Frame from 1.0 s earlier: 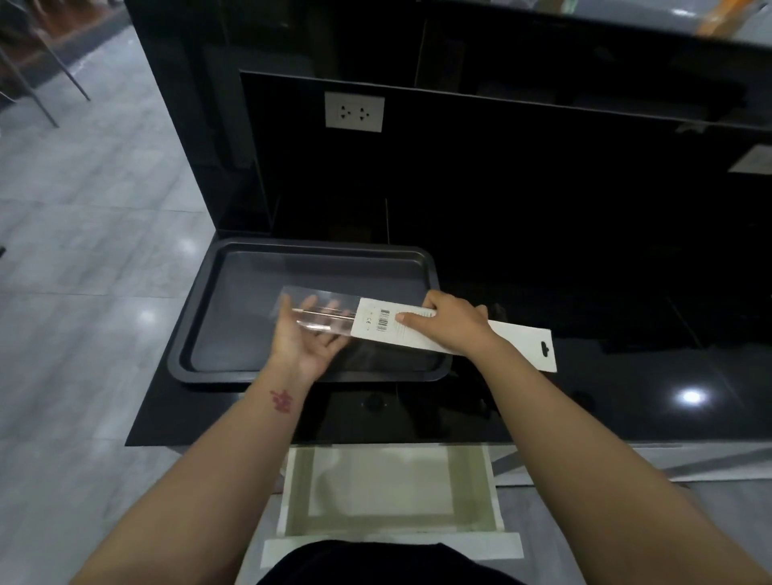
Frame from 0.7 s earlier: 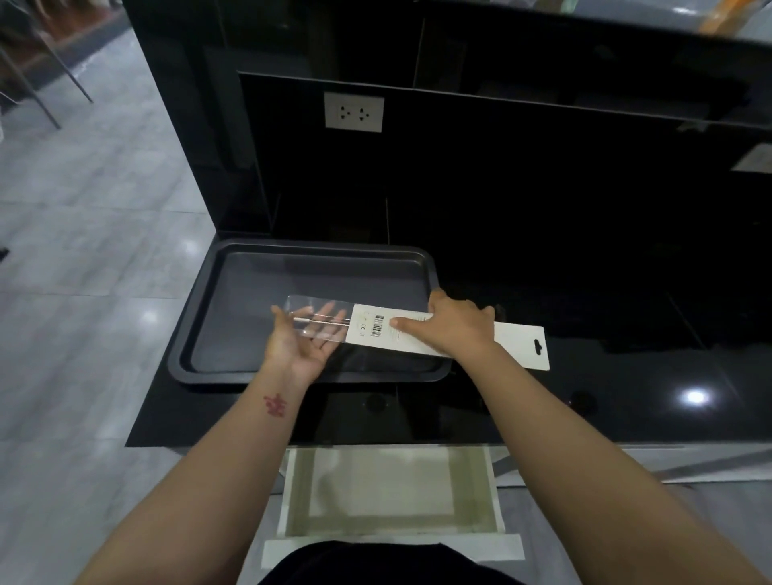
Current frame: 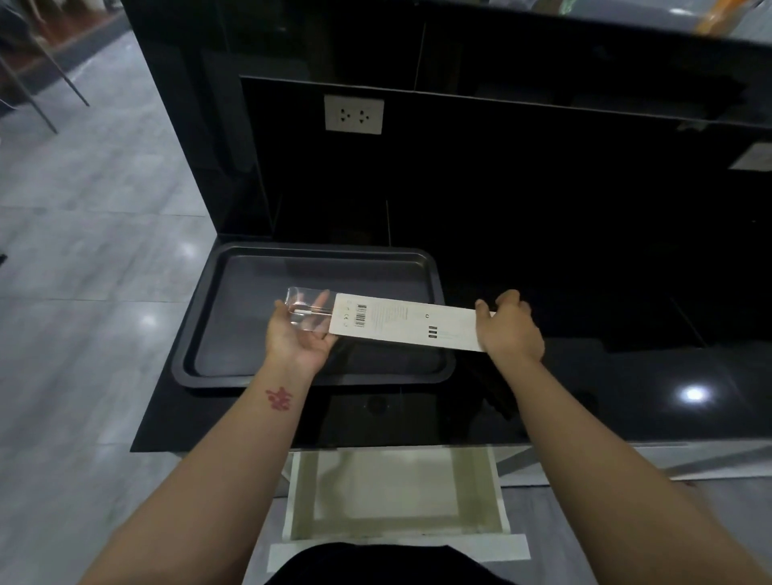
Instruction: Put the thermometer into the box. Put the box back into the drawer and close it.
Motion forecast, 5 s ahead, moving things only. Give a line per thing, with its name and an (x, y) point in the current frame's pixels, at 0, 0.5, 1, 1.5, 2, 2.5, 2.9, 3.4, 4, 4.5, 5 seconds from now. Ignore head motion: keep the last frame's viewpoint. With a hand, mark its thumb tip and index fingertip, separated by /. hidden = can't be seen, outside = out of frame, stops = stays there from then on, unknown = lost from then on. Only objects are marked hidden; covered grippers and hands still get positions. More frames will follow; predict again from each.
white thermometer package with clear cover: (408, 323) (406, 327) (407, 325) (408, 324) (409, 322) (405, 323) (401, 337) (387, 331) (391, 353) (383, 454) (396, 528)
left hand: (282, 299)/(308, 294) (314, 301)/(319, 293) (321, 299)/(329, 293) (341, 313)/(338, 299) (339, 310)/(329, 290) (320, 282)/(328, 291) (363, 307)/(373, 307) (352, 319)/(353, 314) (350, 350)/(359, 344) (319, 452)/(280, 410) (376, 550)/(368, 495)
right hand: (484, 302)/(504, 303) (471, 303)/(482, 305) (466, 304)/(476, 310) (466, 302)/(478, 308) (457, 302)/(469, 306) (410, 334)/(407, 306) (395, 343)/(392, 356) (401, 334)/(414, 302) (417, 389)/(425, 330) (411, 486)/(416, 422) (431, 563)/(429, 492)

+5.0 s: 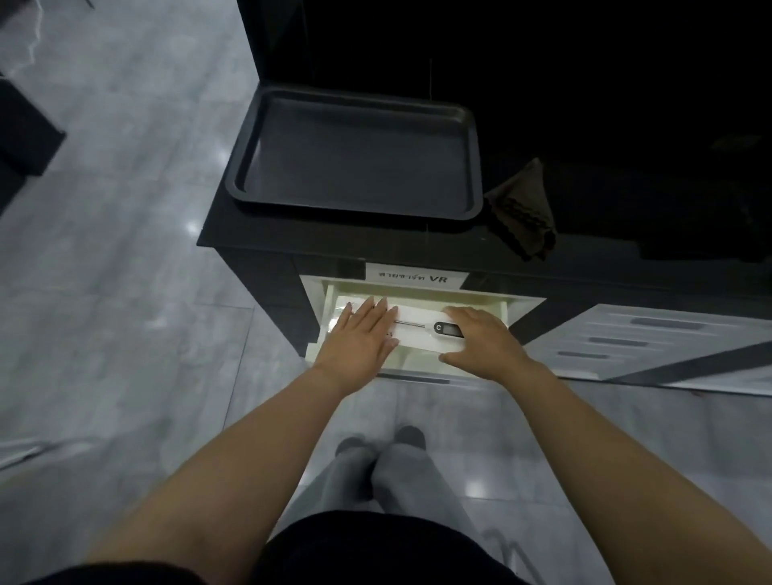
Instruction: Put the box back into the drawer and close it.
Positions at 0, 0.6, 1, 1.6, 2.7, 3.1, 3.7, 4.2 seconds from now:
white drawer: (413, 341) (413, 341) (413, 341) (413, 341) (423, 333) (421, 331) (414, 305) (421, 289)
left hand: (395, 335)/(391, 303) (395, 326)/(388, 307) (395, 328)/(389, 309) (396, 326)/(386, 308) (360, 344)/(365, 357) (340, 325)/(359, 328) (349, 291)/(364, 312) (348, 262)/(371, 260)
right hand: (440, 355)/(445, 309) (428, 339)/(431, 302) (426, 342)/(427, 305) (432, 334)/(437, 303) (465, 271)/(481, 239) (460, 264)/(479, 236) stops

